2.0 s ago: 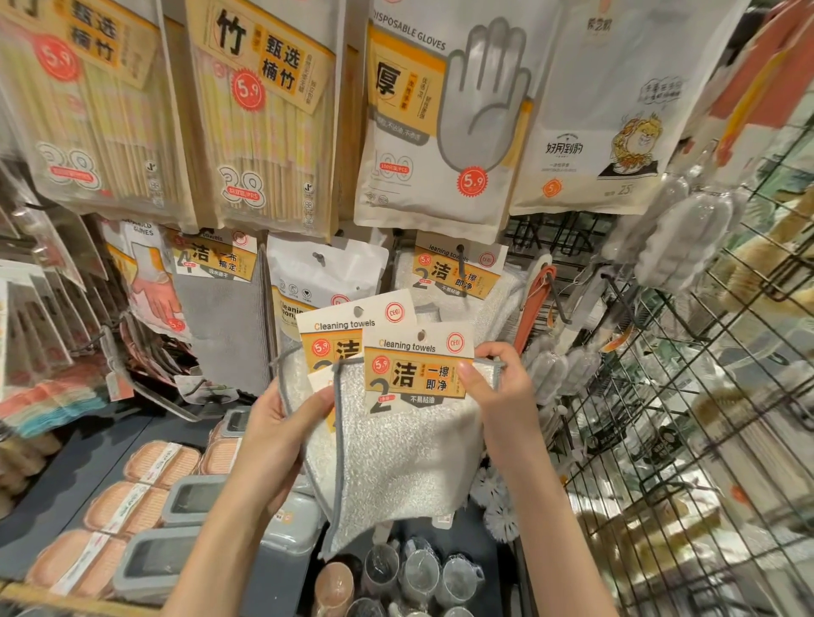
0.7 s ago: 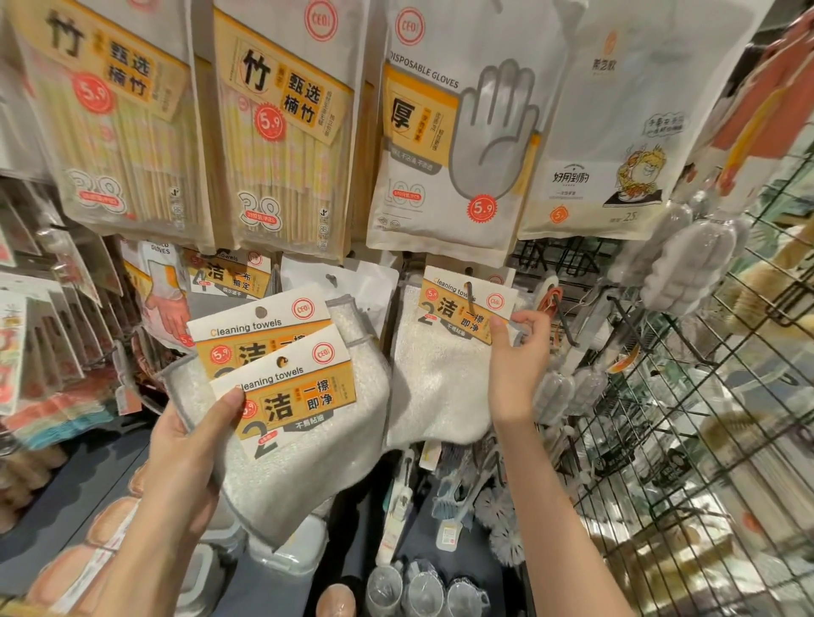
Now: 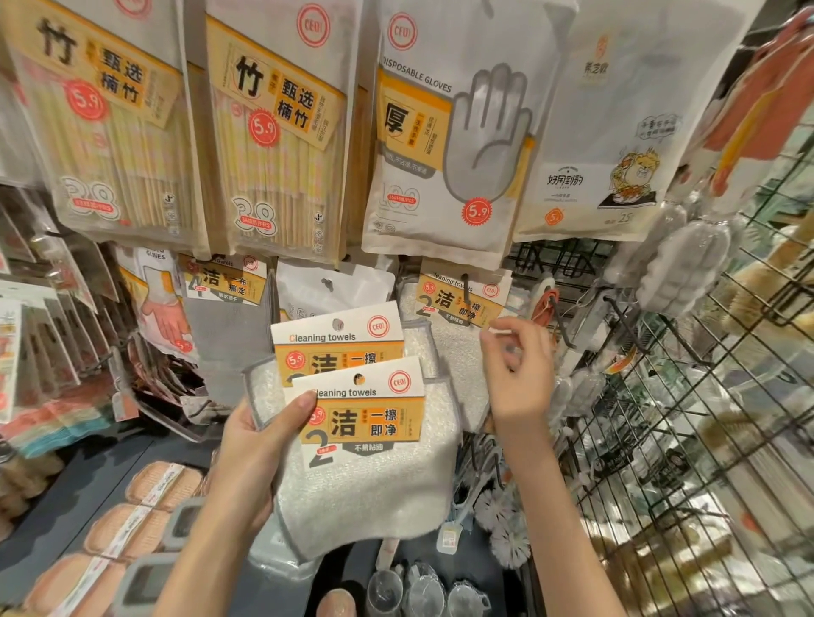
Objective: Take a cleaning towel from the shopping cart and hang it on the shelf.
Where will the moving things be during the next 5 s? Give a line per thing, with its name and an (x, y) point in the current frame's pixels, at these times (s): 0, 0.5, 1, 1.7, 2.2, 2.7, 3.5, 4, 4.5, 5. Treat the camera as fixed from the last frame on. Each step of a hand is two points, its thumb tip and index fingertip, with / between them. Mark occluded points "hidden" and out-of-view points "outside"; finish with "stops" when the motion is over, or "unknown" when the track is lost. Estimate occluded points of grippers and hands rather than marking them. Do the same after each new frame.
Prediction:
white cleaning towel with yellow label: (366, 458) (384, 469) (424, 445) (440, 387) (454, 351) (456, 340) (462, 324) (462, 324) hidden hidden
white cleaning towel with yellow label: (338, 356) (362, 363) (332, 410) (292, 419) (309, 421) (345, 420) (407, 434) (449, 363) (463, 352) (465, 347)
left hand: (330, 405)/(315, 379) (352, 409)/(338, 380) (312, 385)/(328, 372) (247, 392)/(266, 378) (256, 397)/(264, 377) (315, 388)/(312, 373) (376, 396)/(377, 379) (436, 313)/(420, 288) (432, 330)/(450, 287) (430, 332)/(459, 293)
right hand: (483, 330)/(488, 321) (416, 418)/(441, 394) (460, 393)/(470, 378) (489, 332)/(507, 318) (486, 311)/(499, 302) (486, 299)/(500, 289) (451, 378)/(449, 363) (492, 318)/(500, 303) (490, 299)/(494, 289) (486, 289)/(502, 274)

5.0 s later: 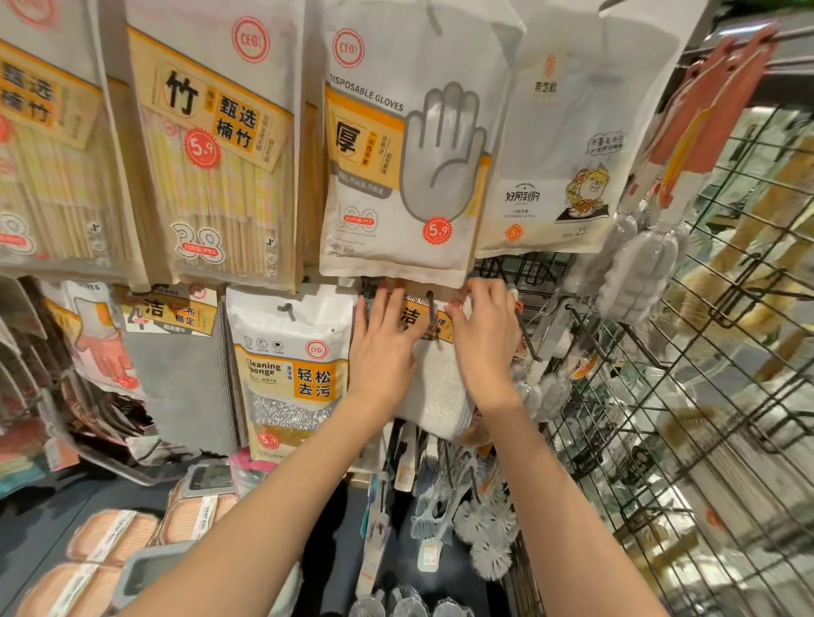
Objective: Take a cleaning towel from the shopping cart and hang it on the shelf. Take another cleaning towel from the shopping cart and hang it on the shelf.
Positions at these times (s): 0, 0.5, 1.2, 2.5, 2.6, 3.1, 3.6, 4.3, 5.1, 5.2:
left hand: (395, 352)/(423, 310) (404, 343)/(429, 296) (404, 410)/(391, 362) unknown
right hand: (450, 305)/(464, 290) (446, 329)/(448, 297) (432, 422)/(453, 357) unknown

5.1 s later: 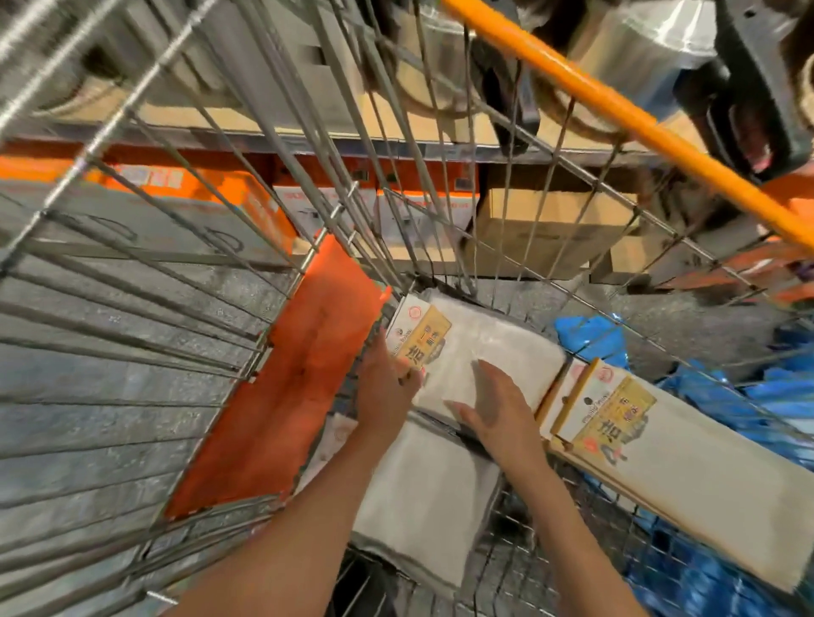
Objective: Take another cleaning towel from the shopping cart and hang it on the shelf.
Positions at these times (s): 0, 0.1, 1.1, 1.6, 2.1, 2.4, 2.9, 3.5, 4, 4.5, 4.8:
white cleaning towel with yellow label: (473, 359) (473, 359) (478, 367) (483, 347) (569, 315) outside hidden hidden hidden hidden hidden
stack of white cleaning towels: (471, 366) (471, 366) (475, 374) (481, 355) (565, 323) outside hidden hidden hidden hidden hidden
left hand: (417, 374)/(387, 334) (423, 373)/(392, 336) (426, 380)/(400, 352) (443, 359)/(425, 322) (514, 331)/(463, 137) unknown
right hand: (451, 398)/(478, 354) (451, 400)/(477, 355) (452, 413)/(476, 368) (475, 382)/(507, 336) (648, 364)/(773, 226) unknown

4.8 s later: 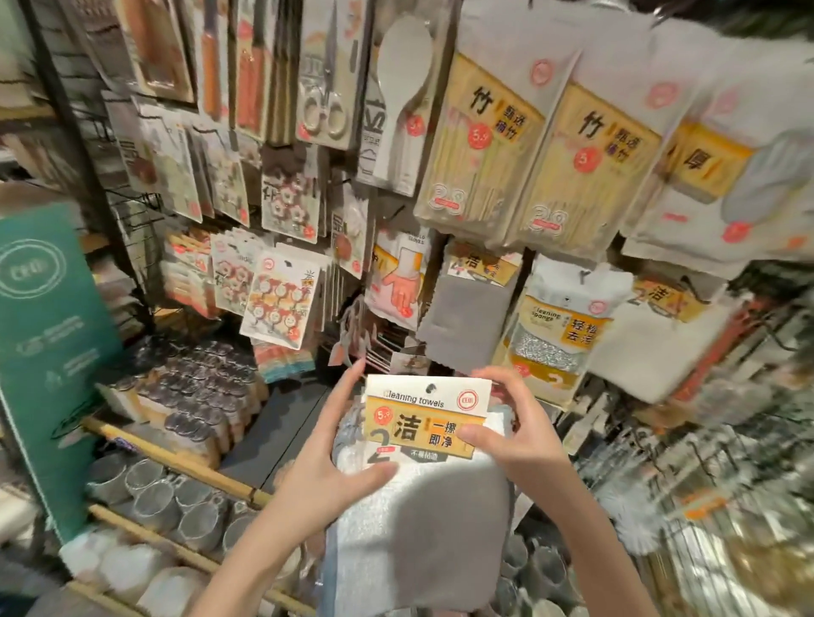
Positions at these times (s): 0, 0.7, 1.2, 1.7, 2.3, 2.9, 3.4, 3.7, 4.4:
white cleaning towel with yellow label: (422, 496) (569, 434) (659, 398) (693, 381) (716, 351) (702, 334) (693, 326) (696, 325) (800, 299)
white cleaning towel with yellow label: hidden hidden (518, 395) (561, 423) (577, 422) (620, 413) (625, 401) (629, 404) (645, 422)
stack of white cleaning towels: (417, 501) (518, 477) (546, 443) (559, 426) (576, 425) (618, 415) (624, 403) (627, 406) (649, 423)
left hand: (398, 463)/(372, 368) (502, 440)/(509, 395) (544, 400)/(537, 372) (570, 390)/(552, 363) (552, 395)/(559, 369) (608, 389)/(587, 361) (614, 380)/(594, 352) (616, 382)/(597, 355) (634, 391)/(631, 365)
right hand: (459, 436)/(465, 382) (563, 414)/(583, 383) (611, 393)/(627, 374) (707, 358)/(729, 336) (716, 336)/(734, 318) (700, 314)/(724, 298) (696, 308)/(716, 292) (695, 307)/(721, 291) (660, 381)/(674, 344)

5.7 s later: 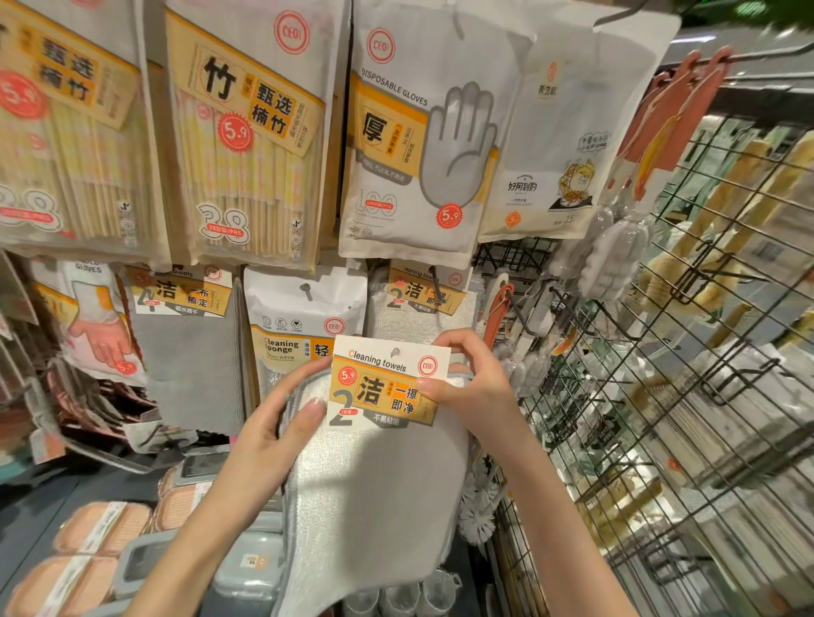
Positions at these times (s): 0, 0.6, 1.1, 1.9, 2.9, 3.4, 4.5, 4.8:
white cleaning towel with yellow label: (379, 471) (371, 466) (378, 468) (366, 464) (422, 406) (420, 400) (423, 333) (422, 327)
white cleaning towel with yellow label: hidden hidden hidden hidden (304, 473) (274, 473) (308, 460) (326, 469)
stack of white cleaning towels: (374, 476) (369, 476) (370, 482) (353, 477) (301, 478) (271, 479) (306, 465) (324, 475)
left hand: (334, 410)/(336, 361) (281, 365)/(313, 377) (334, 422)/(336, 358) (335, 447)/(320, 366) (288, 421)/(282, 406) (241, 424)/(235, 404) (276, 416)/(262, 396) (299, 419)/(283, 397)
right hand: (422, 388)/(431, 352) (428, 373)/(447, 343) (427, 374)/(446, 336) (420, 375)/(439, 338) (463, 335)/(482, 305) (465, 329)/(481, 299) (457, 290)/(465, 269) (422, 337)/(423, 321)

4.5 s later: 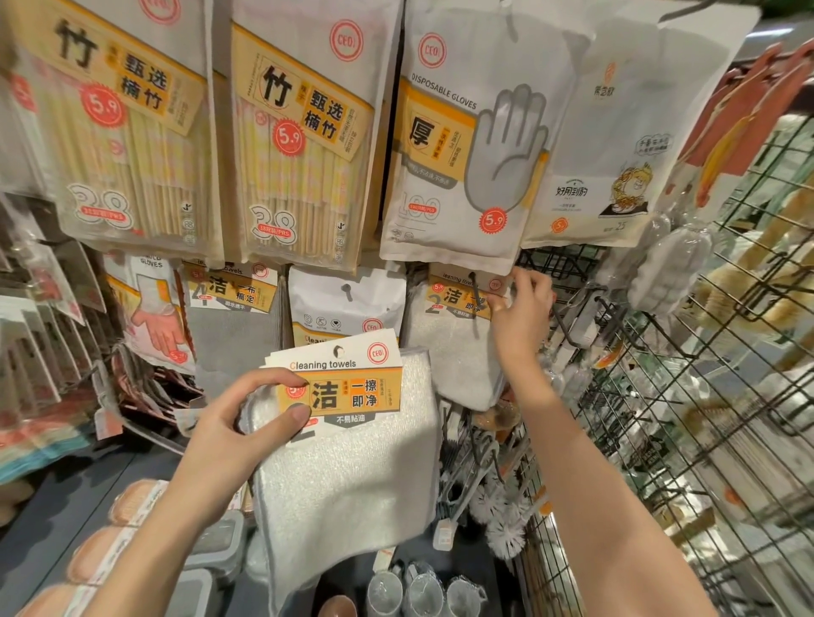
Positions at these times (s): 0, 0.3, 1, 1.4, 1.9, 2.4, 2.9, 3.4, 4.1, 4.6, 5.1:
white cleaning towel with yellow label: (343, 458) (361, 469) (392, 486) (392, 487) (399, 487) (407, 477) (450, 449) (457, 401) (465, 389) (462, 351) (460, 349)
stack of white cleaning towels: (341, 463) (358, 474) (387, 492) (386, 494) (386, 493) (348, 469) (332, 473) (326, 464) (309, 461) (321, 467) (332, 468)
left hand: (314, 413)/(303, 393) (336, 417)/(322, 395) (359, 431)/(345, 372) (369, 431)/(353, 398) (329, 382)/(361, 389) (353, 429)/(346, 404) (349, 422)/(328, 396) (302, 415)/(296, 392) (276, 415)/(269, 391) (281, 418)/(276, 391) (294, 418)/(287, 392)
right hand: (496, 296)/(506, 275) (460, 343)/(461, 326) (429, 429)/(450, 378) (431, 424)/(453, 388) (443, 424)/(468, 388) (452, 421)/(478, 387) (498, 391)/(519, 357) (497, 347)/(522, 315) (497, 341)/(517, 311) (495, 312)/(519, 291) (493, 308)/(515, 289)

